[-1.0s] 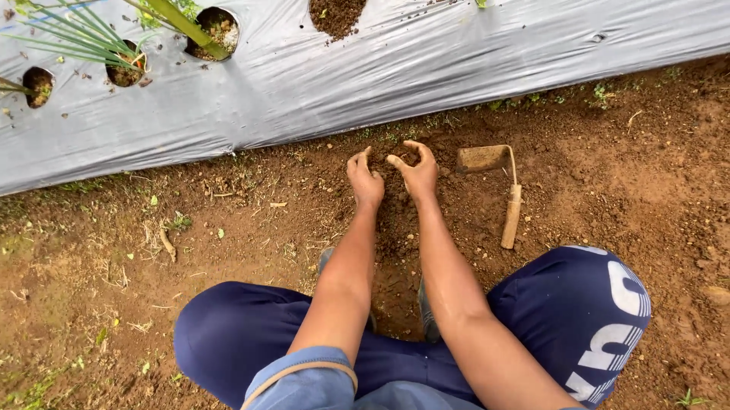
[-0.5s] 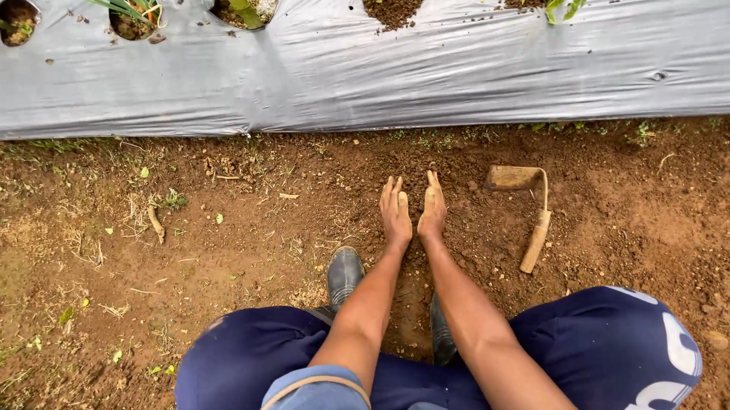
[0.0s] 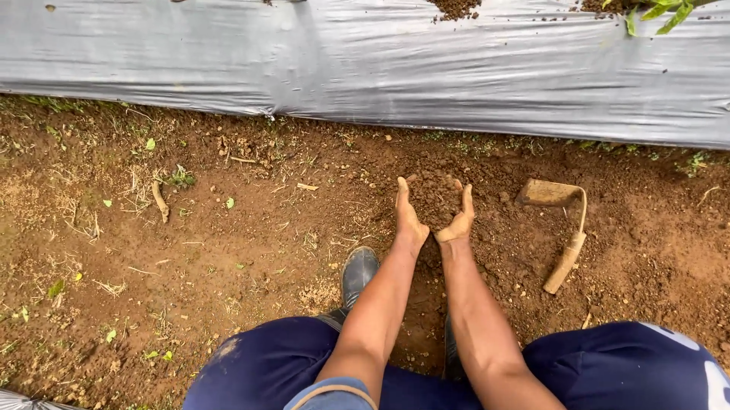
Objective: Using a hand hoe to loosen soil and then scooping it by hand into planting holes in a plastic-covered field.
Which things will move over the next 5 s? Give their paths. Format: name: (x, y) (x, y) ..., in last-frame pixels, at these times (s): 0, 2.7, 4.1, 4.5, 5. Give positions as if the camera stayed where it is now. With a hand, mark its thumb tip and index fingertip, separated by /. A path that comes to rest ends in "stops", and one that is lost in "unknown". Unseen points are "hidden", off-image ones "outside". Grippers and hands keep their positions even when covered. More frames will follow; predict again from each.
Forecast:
left hand: (407, 175)/(406, 183) outside (429, 202)/(430, 187) (438, 196)/(437, 183) (412, 165)/(402, 180)
right hand: (471, 185)/(457, 178) outside (466, 194)/(463, 193) (471, 199)/(455, 181) (460, 188)/(441, 185)

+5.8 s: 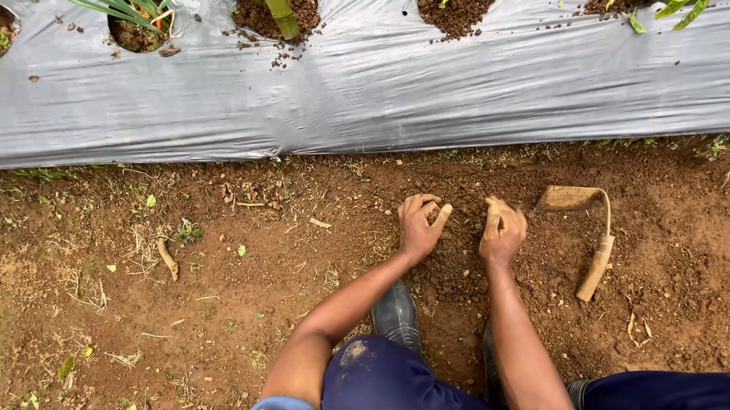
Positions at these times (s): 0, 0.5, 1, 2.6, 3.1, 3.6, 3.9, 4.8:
hand hoe with wooden handle: (607, 231) (607, 231) (607, 231) (607, 231) (607, 231) (607, 231) (607, 231) (562, 211)
left hand: (447, 208)/(440, 211) (443, 223)/(439, 207) (412, 198)/(418, 200) unknown
right hand: (494, 205)/(493, 205) (481, 223)/(473, 206) (469, 212)/(456, 203) unknown

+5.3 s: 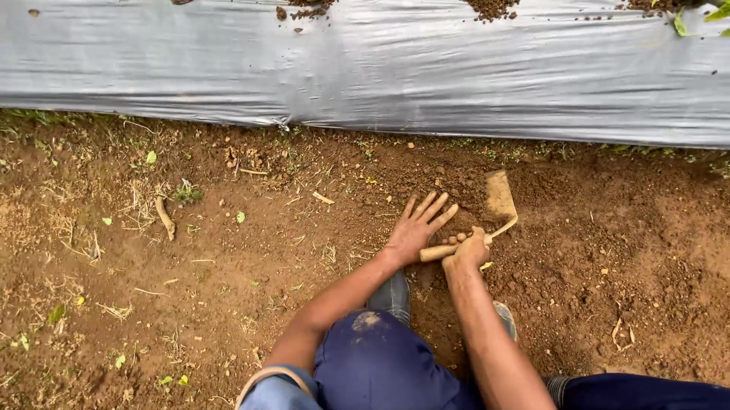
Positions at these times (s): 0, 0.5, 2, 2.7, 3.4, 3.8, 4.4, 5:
hand hoe with wooden handle: (494, 233) (586, 252) (550, 216) (503, 267) (438, 300) (510, 245) (464, 335) (453, 253)
left hand: (428, 249)/(458, 216) (448, 233)/(452, 178) (329, 223)/(354, 200) (326, 217)/(348, 207) (410, 221)/(428, 193) (354, 240)/(377, 232) (293, 213)/(316, 202) (294, 213)/(316, 203)
right hand: (478, 228)/(476, 236) (579, 242)/(573, 243) (532, 211)/(527, 211) (493, 269)/(489, 267) (426, 308)/(418, 302) (496, 254)/(481, 250) (462, 334)/(441, 349) (438, 260)/(427, 261)

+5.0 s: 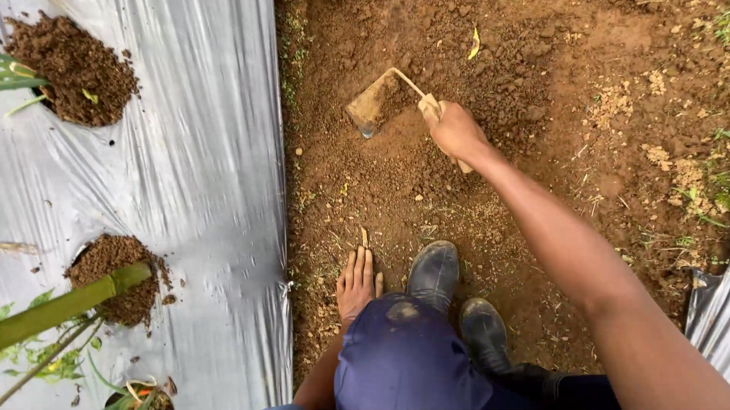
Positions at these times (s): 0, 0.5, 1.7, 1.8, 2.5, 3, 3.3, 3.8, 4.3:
hand hoe with wooden handle: (419, 92) (550, 121) (615, 69) (601, 56) (595, 50) (507, 95) (611, 106) (398, 150) (612, 140)
left hand: (380, 270)/(368, 248) (404, 248)/(389, 217) (586, 170)/(592, 139) (585, 190)/(589, 160) (381, 238)/(358, 216) (381, 241)/(360, 215) (384, 241)/(362, 214) (367, 239)/(349, 219) (376, 241)/(352, 218)
right hand: (428, 110)/(430, 122) (552, 137)/(552, 157) (627, 22)/(611, 38) (603, 41)/(588, 52) (582, 69)/(563, 90) (515, 112)/(530, 134) (612, 121)/(624, 145) (419, 161)/(426, 168) (616, 151)/(638, 175)

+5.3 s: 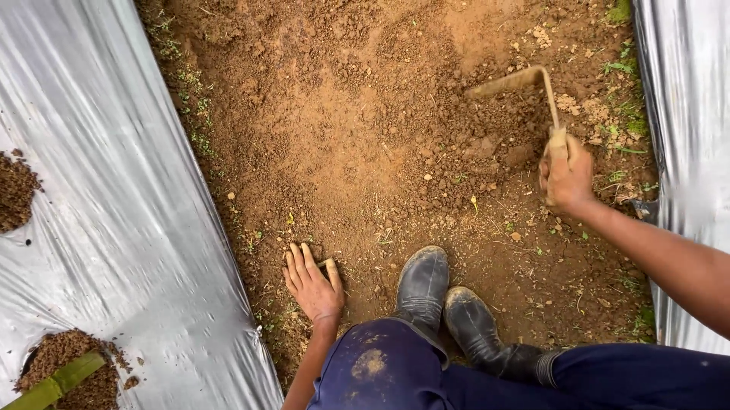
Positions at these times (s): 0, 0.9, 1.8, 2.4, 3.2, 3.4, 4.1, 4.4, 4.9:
hand hoe with wooden handle: (554, 117) (550, 150) (524, 114) (429, 36) (532, 70) (551, 53) (587, 86) (569, 173) (589, 153)
right hand: (557, 130)/(544, 147) (540, 168)/(528, 175) (519, 134)/(510, 140) (441, 58)/(435, 67) (543, 50)/(544, 62) (535, 87)/(548, 84) (582, 118)/(575, 133) (561, 203)/(554, 204) (580, 185)/(573, 189)

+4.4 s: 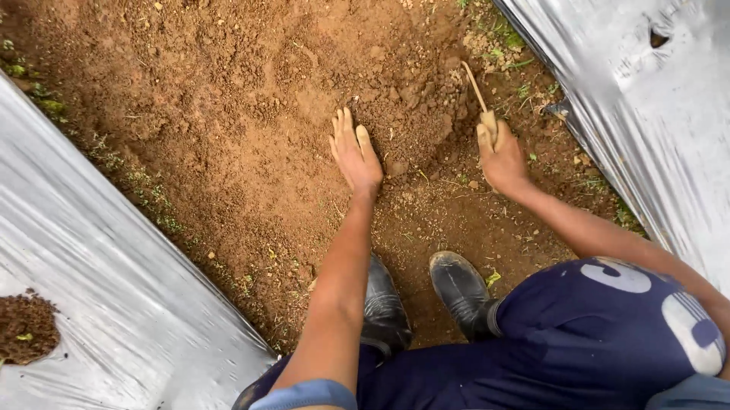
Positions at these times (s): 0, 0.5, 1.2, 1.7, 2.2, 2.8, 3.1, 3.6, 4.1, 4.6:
hand hoe with wooden handle: (482, 105) (487, 80) (403, 6) (493, 107) (304, 21) (327, 29) stops
left hand: (360, 128)/(345, 112) (448, 181)/(395, 136) (402, 159)/(352, 129) (379, 143)/(351, 125) (372, 122)/(357, 104) (417, 113)/(394, 100) (408, 106)/(397, 116) (394, 102)/(379, 104) (393, 102)/(384, 103) (390, 125)/(380, 98)
right hand: (485, 136)/(483, 139) (489, 112)/(488, 118) (410, 36)/(407, 43) (492, 121)/(492, 132) (355, 22)/(354, 21) (424, 108)/(413, 97) (432, 98)/(444, 100) (427, 84)/(421, 75) (418, 105)/(411, 99) (450, 126)/(450, 107)

